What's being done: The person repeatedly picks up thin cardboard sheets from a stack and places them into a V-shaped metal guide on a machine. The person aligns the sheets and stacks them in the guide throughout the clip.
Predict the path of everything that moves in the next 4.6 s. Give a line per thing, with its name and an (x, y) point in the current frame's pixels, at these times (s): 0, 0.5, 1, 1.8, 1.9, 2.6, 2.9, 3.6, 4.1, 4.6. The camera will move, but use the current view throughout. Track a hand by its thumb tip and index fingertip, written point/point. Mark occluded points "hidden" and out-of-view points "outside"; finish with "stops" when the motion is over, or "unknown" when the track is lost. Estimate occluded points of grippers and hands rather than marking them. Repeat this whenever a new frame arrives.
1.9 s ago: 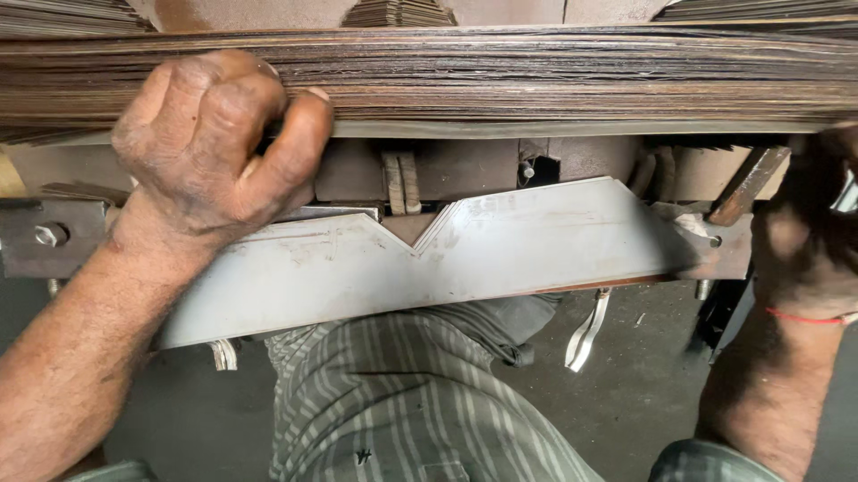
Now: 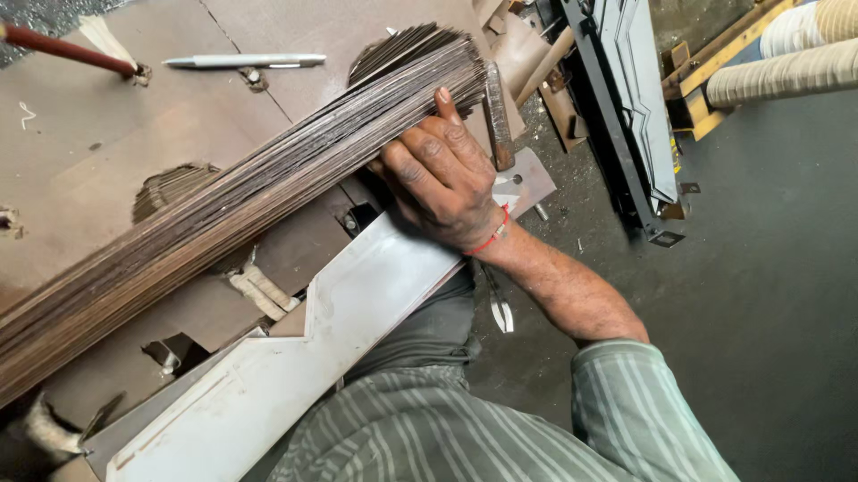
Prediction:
thin grey V-notched sheet: (315, 359) (315, 359) (315, 359) (315, 359) (315, 359) (324, 346) (323, 346) (336, 337) (338, 356) (254, 396)
right hand: (377, 158)/(387, 147) (399, 140)/(404, 120) (413, 124)/(429, 120) (392, 186)/(391, 159) (370, 296)/(349, 248) (379, 331)/(313, 288) (379, 341)/(306, 283) (380, 338)/(310, 281) (376, 357)/(319, 310) (386, 290)/(338, 295)

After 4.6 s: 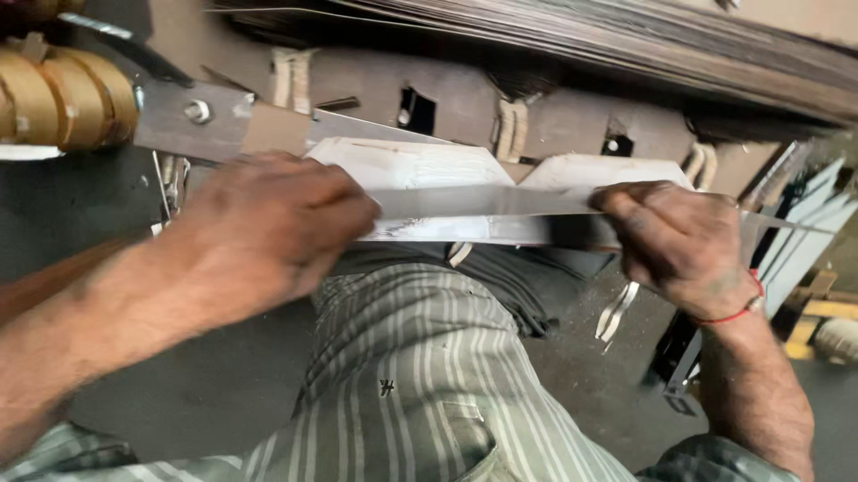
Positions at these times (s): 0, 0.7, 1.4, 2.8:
thin grey V-notched sheet: (483, 201) (345, 65) (256, 13) (245, 18)
left hand: (340, 231)/(361, 214) (109, 66)/outside (157, 128)/(171, 13) (191, 97)/(197, 38)
right hand: (617, 221)/(597, 189) (382, 92)/(352, 39) (343, 47)/outside (307, 20)/outside

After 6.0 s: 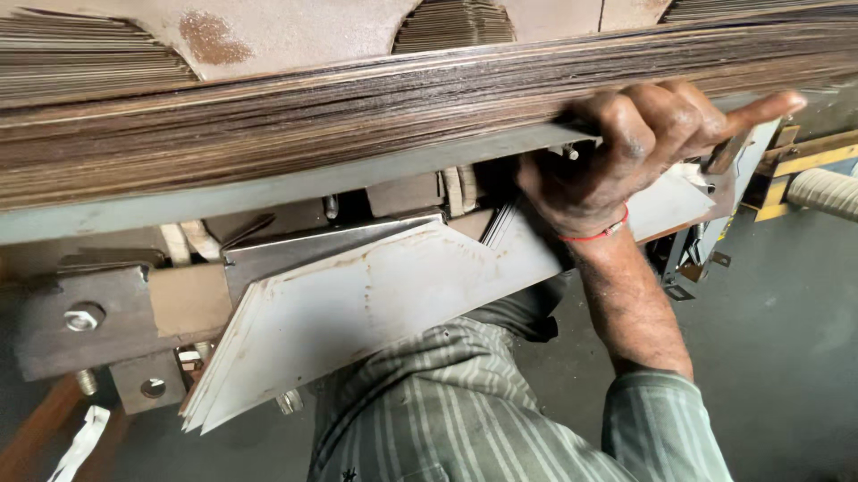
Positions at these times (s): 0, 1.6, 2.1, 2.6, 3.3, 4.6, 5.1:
thin grey V-notched sheet: (463, 281) (463, 281) (463, 281) (463, 281) (459, 256) (465, 249) (616, 158)
right hand: (515, 128)/(581, 119) (636, 108)/(633, 98) (640, 129)/(645, 113) (549, 248)/(553, 190) (514, 269)/(483, 205) (673, 238)/(676, 217) (752, 178)/(774, 170)

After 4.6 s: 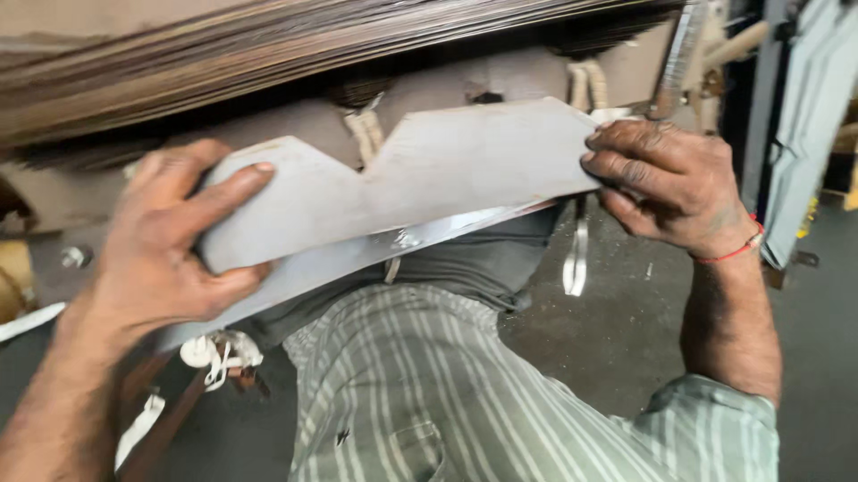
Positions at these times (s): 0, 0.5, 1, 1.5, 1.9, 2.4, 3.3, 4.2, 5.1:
thin grey V-notched sheet: (375, 201) (502, 93) (542, 51) (564, 56) (619, 39) (631, 20) (382, 76) hidden hidden
left hand: (259, 262)/(263, 173) (428, 138)/(479, 88) (519, 37)/outside (537, 33)/outside (611, 25)/outside (603, 38)/outside (237, 128)/(233, 123) (242, 125)/(247, 121) (322, 263)/(283, 171)
right hand: (601, 183)/(594, 158) (669, 107)/(694, 96) (641, 45)/(676, 36) (642, 59)/(669, 58) (632, 51)/(654, 51) (655, 55)/(673, 37) (728, 53)/(718, 23) (664, 29)/(665, 15) (479, 224)/(448, 136)

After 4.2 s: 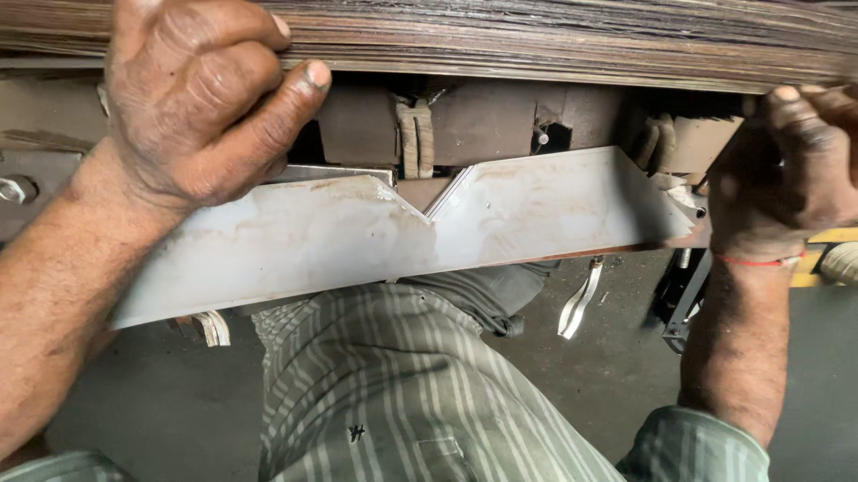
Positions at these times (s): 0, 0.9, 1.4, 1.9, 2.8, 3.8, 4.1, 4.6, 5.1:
thin grey V-notched sheet: (429, 248) (429, 248) (433, 211) (432, 230) (426, 235) (431, 237) stops
pile of grey V-notched sheets: (429, 250) (429, 250) (429, 250) (429, 250) (429, 250) (429, 250) (429, 250) (429, 250) (434, 228)
left hand: (294, 93)/(305, 92) (337, 263)/(329, 160) (335, 267)/(336, 160) (326, 270)/(335, 171) (77, 122)/outside (324, 293)/(335, 169) (323, 283)/(348, 182) (322, 280)/(349, 179) (321, 282)/(352, 191)
right hand: (760, 116)/(770, 105) (514, 261)/(521, 168) (509, 264)/(494, 146) (502, 267)/(471, 182) (584, 149)/(662, 70) (549, 275)/(551, 225) (543, 262)/(543, 186) (541, 266)/(521, 180) (533, 263)/(505, 174)

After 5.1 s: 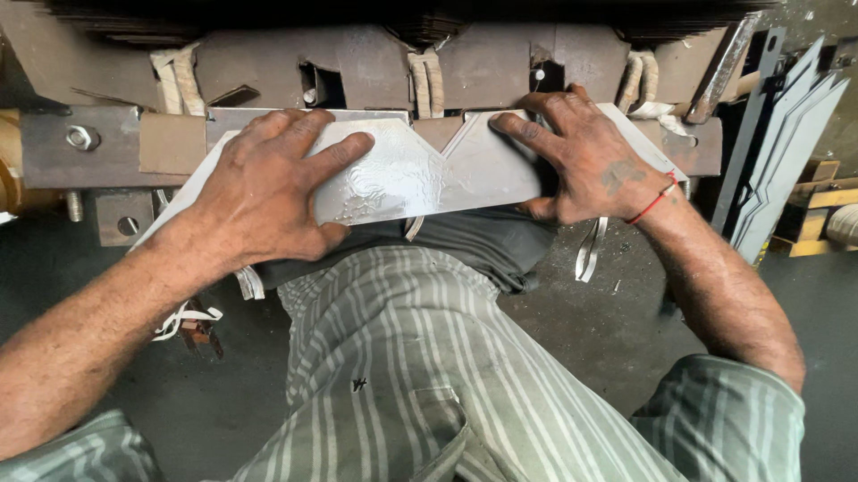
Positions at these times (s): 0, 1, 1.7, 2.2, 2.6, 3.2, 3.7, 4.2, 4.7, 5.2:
thin grey V-notched sheet: (440, 185) (441, 211) (429, 189) (435, 208) (433, 216) (404, 201) (277, 115) (67, 32) outside outside
pile of grey V-notched sheets: (440, 189) (400, 154) (400, 154) (426, 188) (415, 188) (360, 185) stops
left hand: (339, 231)/(363, 138) (333, 268)/(362, 171) (332, 253)/(357, 160) (333, 257)/(346, 173) (334, 262)/(350, 175) (323, 257)/(320, 203) (95, 150)/(28, 110) outside outside (42, 161)/outside
right hand: (536, 209)/(501, 119) (559, 236)/(513, 162) (557, 216)/(512, 149) (500, 233)/(484, 158) (485, 242)/(448, 163) (544, 231)/(480, 164) (534, 112)/(492, 79) (296, 64)/(240, 15) outside outside

